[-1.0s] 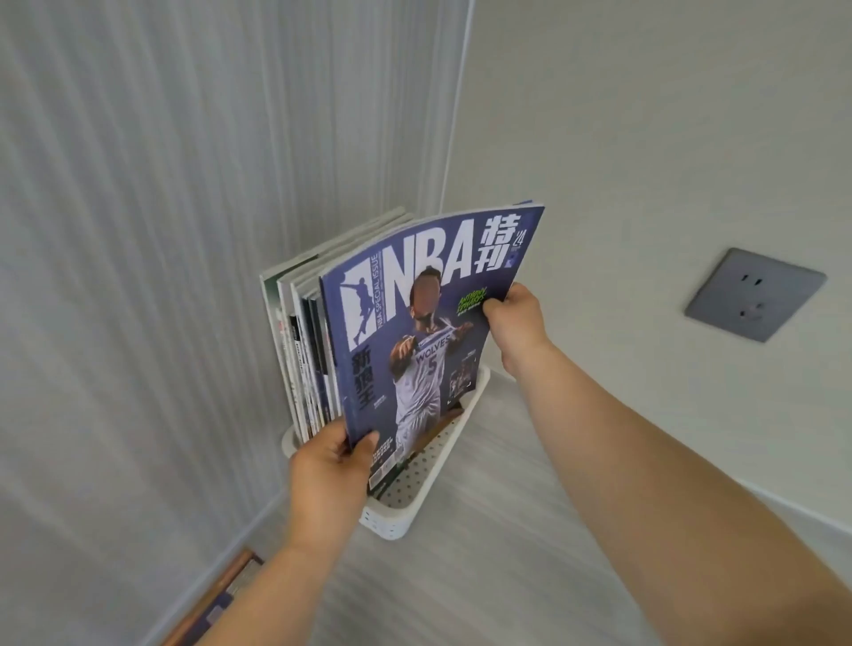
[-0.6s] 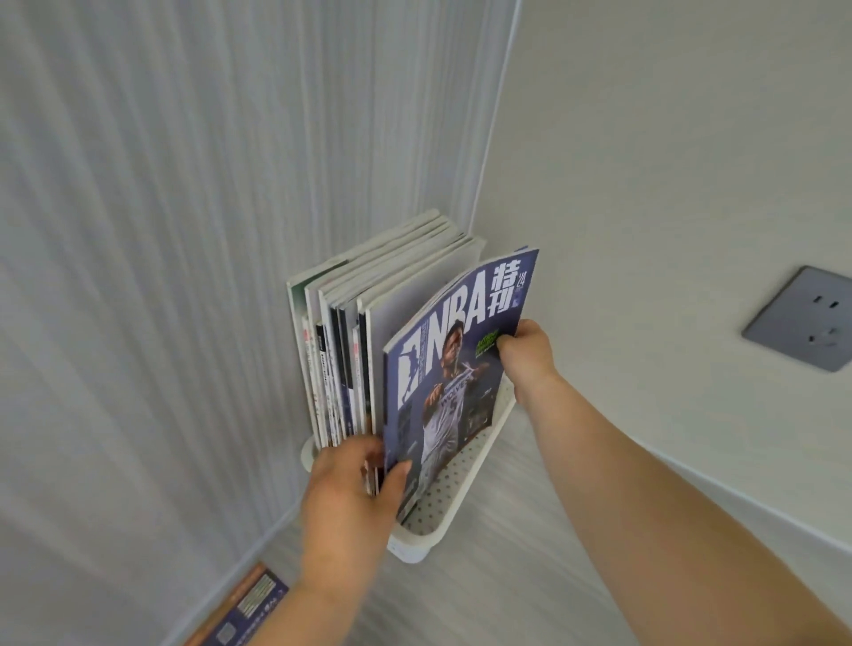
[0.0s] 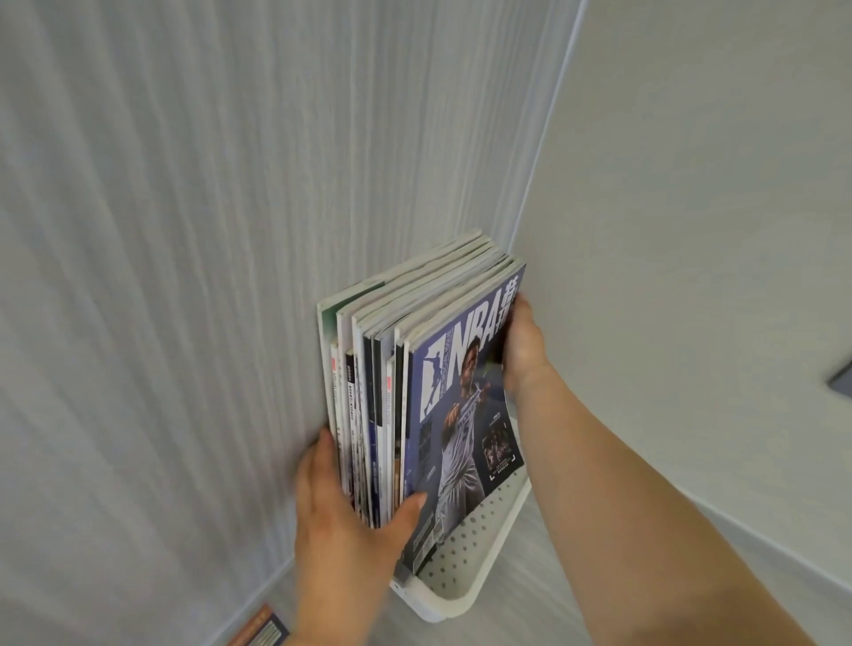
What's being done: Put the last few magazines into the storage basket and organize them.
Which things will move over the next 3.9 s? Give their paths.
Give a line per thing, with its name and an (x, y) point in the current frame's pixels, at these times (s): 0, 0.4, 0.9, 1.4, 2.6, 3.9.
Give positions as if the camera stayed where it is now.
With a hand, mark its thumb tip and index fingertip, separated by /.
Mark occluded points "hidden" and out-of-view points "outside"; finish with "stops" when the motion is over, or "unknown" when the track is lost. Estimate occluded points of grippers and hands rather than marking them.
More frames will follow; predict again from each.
purple NBA magazine: (462, 410) (459, 407) (458, 396) (458, 402) (292, 589) (218, 645)
stack of magazines: (389, 373) (381, 370) (387, 376) (384, 376) (128, 568) outside
white perforated storage basket: (446, 539) (446, 539) (446, 539) (438, 534) outside outside
left hand: (424, 504)/(334, 419) (419, 507)/(352, 430) (358, 527)/(317, 508) (365, 515)/(367, 531) outside outside
right hand: (506, 291)/(472, 304) (515, 284)/(478, 297) (508, 392)/(550, 375) (490, 378)/(512, 353) (337, 543)/(357, 507) outside/(381, 599)

